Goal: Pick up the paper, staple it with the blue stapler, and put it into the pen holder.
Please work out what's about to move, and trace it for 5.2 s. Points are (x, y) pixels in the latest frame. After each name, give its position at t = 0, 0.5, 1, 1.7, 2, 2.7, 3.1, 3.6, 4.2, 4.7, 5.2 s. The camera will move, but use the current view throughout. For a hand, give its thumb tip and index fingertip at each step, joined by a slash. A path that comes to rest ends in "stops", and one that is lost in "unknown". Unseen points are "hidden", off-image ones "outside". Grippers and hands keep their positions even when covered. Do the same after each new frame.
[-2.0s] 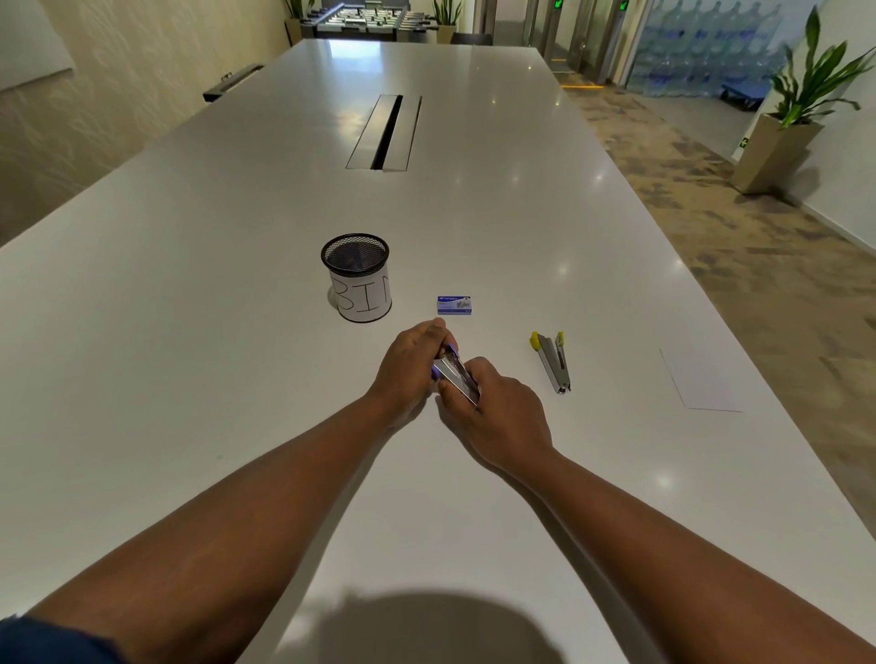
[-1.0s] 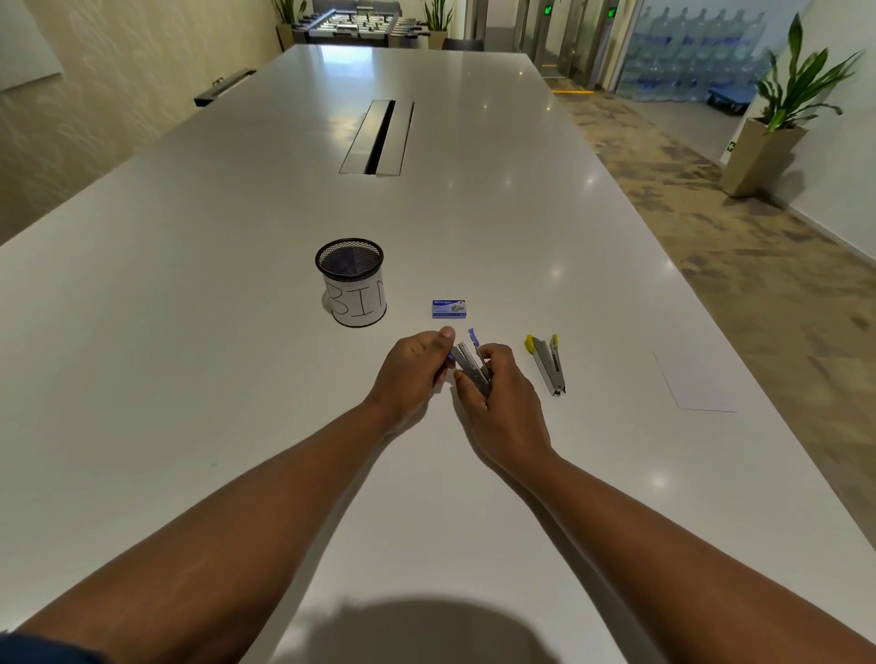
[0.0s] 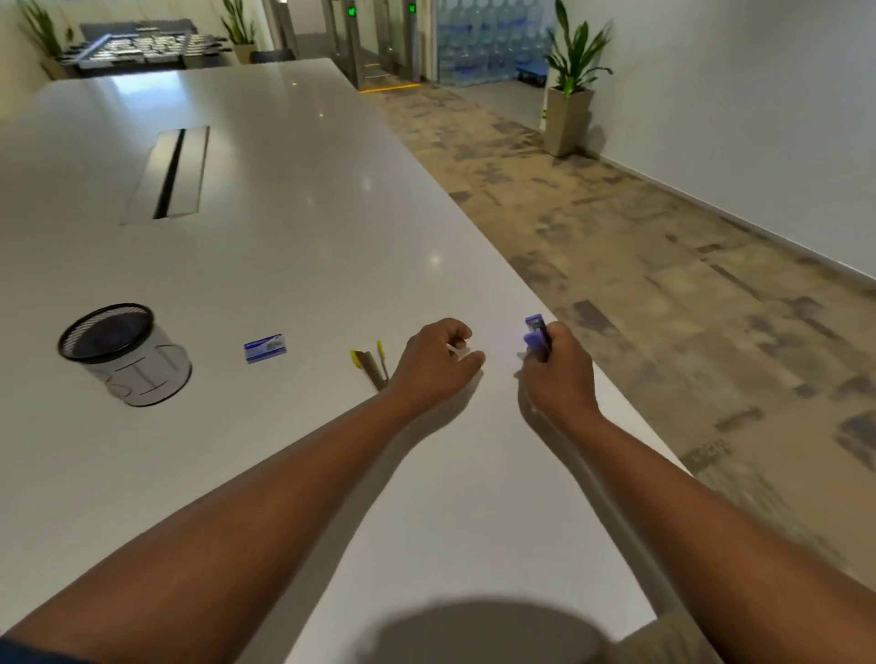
blue stapler: (538, 338) (547, 332) (500, 308) (326, 322) (307, 344) (307, 341) (317, 337) (303, 347) (305, 343) (301, 344) (313, 336)
small white paper: (498, 342) (510, 341) (452, 324) (262, 372) (255, 388) (254, 379) (274, 382) (269, 393) (265, 397) (260, 400) (267, 389)
left hand: (479, 355)/(471, 341) (515, 368)/(494, 331) (464, 344)/(453, 306) (243, 360)/(255, 369) (247, 370)/(250, 367) (225, 384)/(245, 365) (244, 378)/(258, 385) (255, 369)/(250, 355) (258, 366)/(255, 353) (257, 367)/(257, 354) (264, 365)/(268, 364)
right hand: (537, 351)/(529, 349) (546, 352)/(533, 348) (484, 320)/(478, 314) (293, 329)/(306, 353) (293, 358)/(302, 370) (293, 348)/(297, 369) (302, 362)/(284, 361) (279, 368)/(289, 378) (278, 367)/(284, 360) (274, 367)/(279, 374) (283, 349)/(286, 359)

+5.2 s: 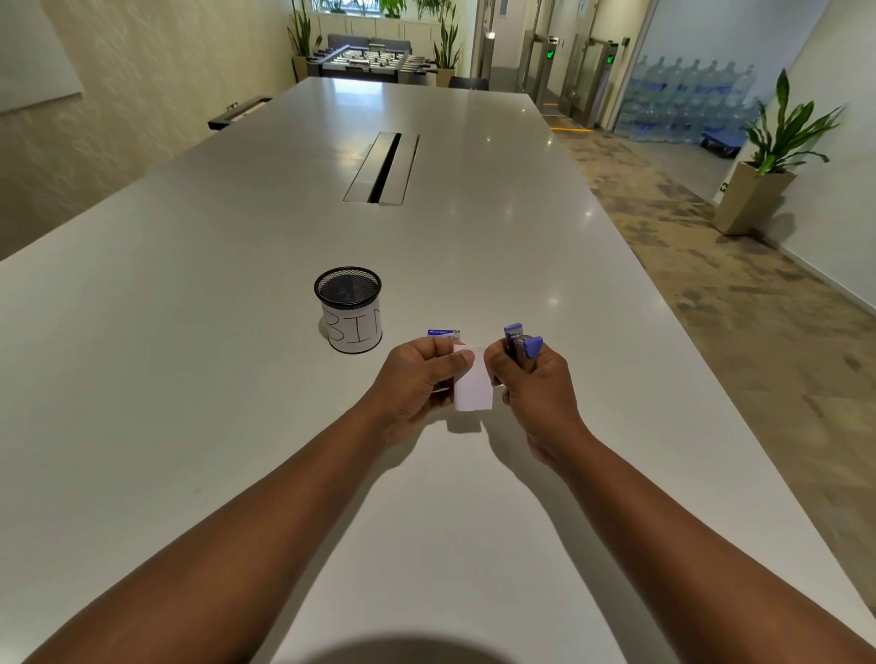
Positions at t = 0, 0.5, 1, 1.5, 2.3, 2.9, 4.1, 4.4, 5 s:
blue stapler: (521, 348) (517, 350) (529, 353) (529, 350) (534, 349) (495, 386) (479, 386) stops
small white paper: (472, 379) (468, 381) (474, 381) (471, 376) (470, 343) (470, 325) (474, 343) stops
left hand: (469, 357)/(470, 357) (456, 343)/(460, 361) (464, 357)/(448, 388) (457, 355)/(430, 393) (455, 347)/(440, 327) (452, 329)/(453, 316) (455, 336)/(456, 326) stops
right hand: (491, 350)/(491, 359) (491, 353)/(490, 368) (499, 351)/(495, 364) (500, 349)/(497, 357) (504, 348)/(501, 354) (489, 340)/(481, 351) (466, 351)/(461, 344) (466, 350)/(461, 345) (462, 345)/(458, 345)

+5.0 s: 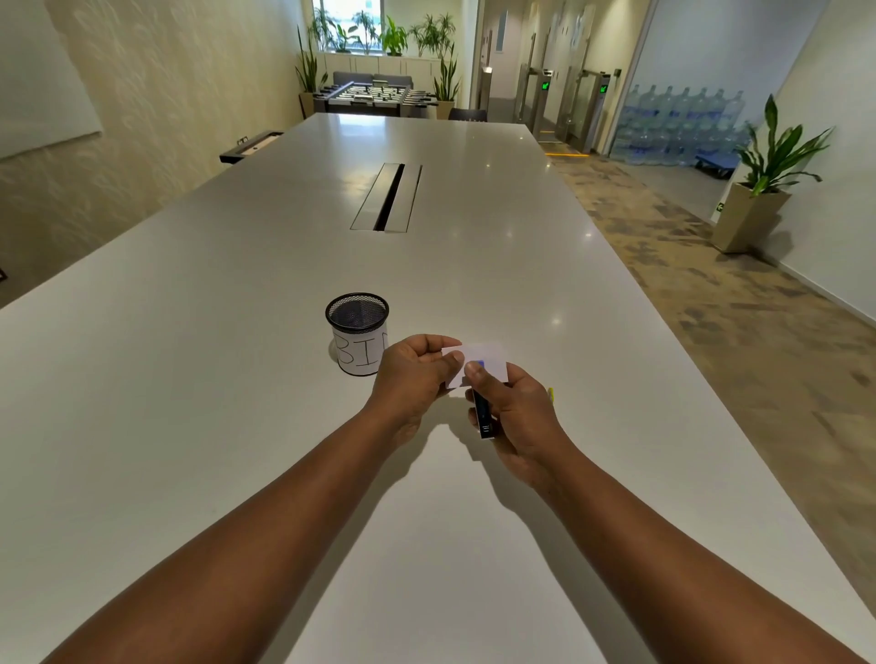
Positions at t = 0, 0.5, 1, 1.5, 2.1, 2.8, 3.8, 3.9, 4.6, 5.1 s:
small white paper: (476, 361) (447, 348) (442, 351) (457, 333) (497, 295) (496, 314) (477, 337) (477, 337) (493, 340) (488, 345)
left hand: (457, 355)/(458, 348) (429, 342)/(428, 333) (424, 345)/(424, 335) (442, 329)/(439, 320) (471, 307)/(464, 293) (484, 326)/(490, 303) (459, 324)/(475, 330) (457, 324)/(475, 329) (486, 340)/(476, 332) (482, 341)/(475, 332)
right hand: (466, 365)/(463, 366) (471, 394)/(493, 401) (458, 399)/(489, 412) (479, 361)/(476, 339) (499, 316)/(505, 305) (520, 327)/(515, 306) (511, 342)/(503, 329) (512, 341)/(504, 329) (509, 345)/(505, 327) (506, 350)/(502, 334)

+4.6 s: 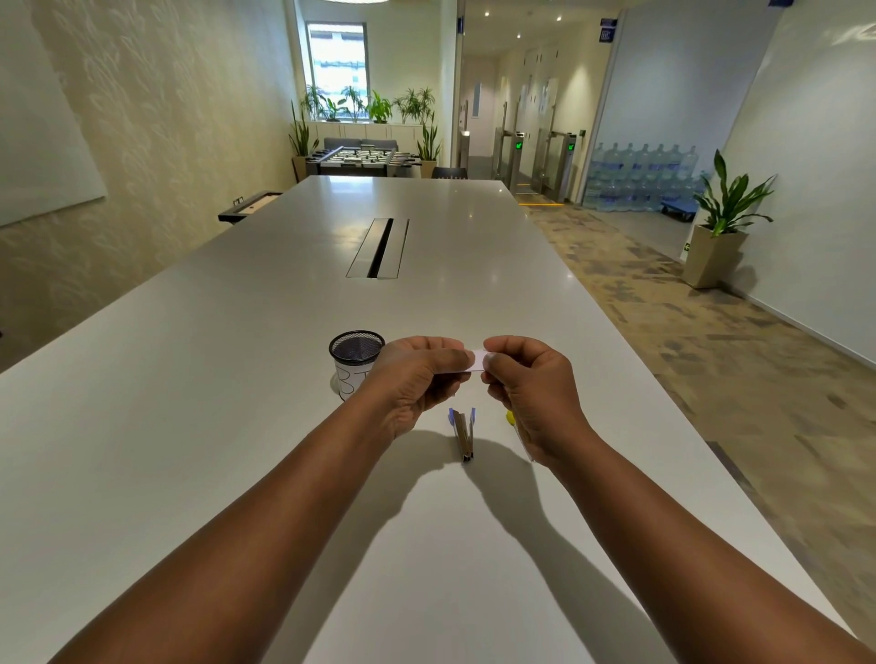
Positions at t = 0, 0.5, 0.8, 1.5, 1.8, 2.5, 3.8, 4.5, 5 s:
small white paper: (475, 360) (471, 364) (472, 363) (465, 363) (468, 362) (464, 363) (440, 376) (363, 332) (357, 347)
left hand: (469, 360)/(461, 354) (465, 361)/(460, 355) (464, 361)/(459, 354) (463, 358)/(457, 355) (463, 364)/(458, 351) (461, 361)/(456, 352) (394, 412)/(404, 409) (299, 415)/(300, 427) (304, 412)/(308, 422)
right hand: (488, 363)/(484, 348) (486, 368)/(482, 354) (484, 369)/(480, 353) (481, 368)/(477, 351) (482, 371)/(478, 355) (480, 368)/(475, 352) (470, 375)/(459, 369) (389, 325)/(373, 322) (392, 342)/(376, 336)

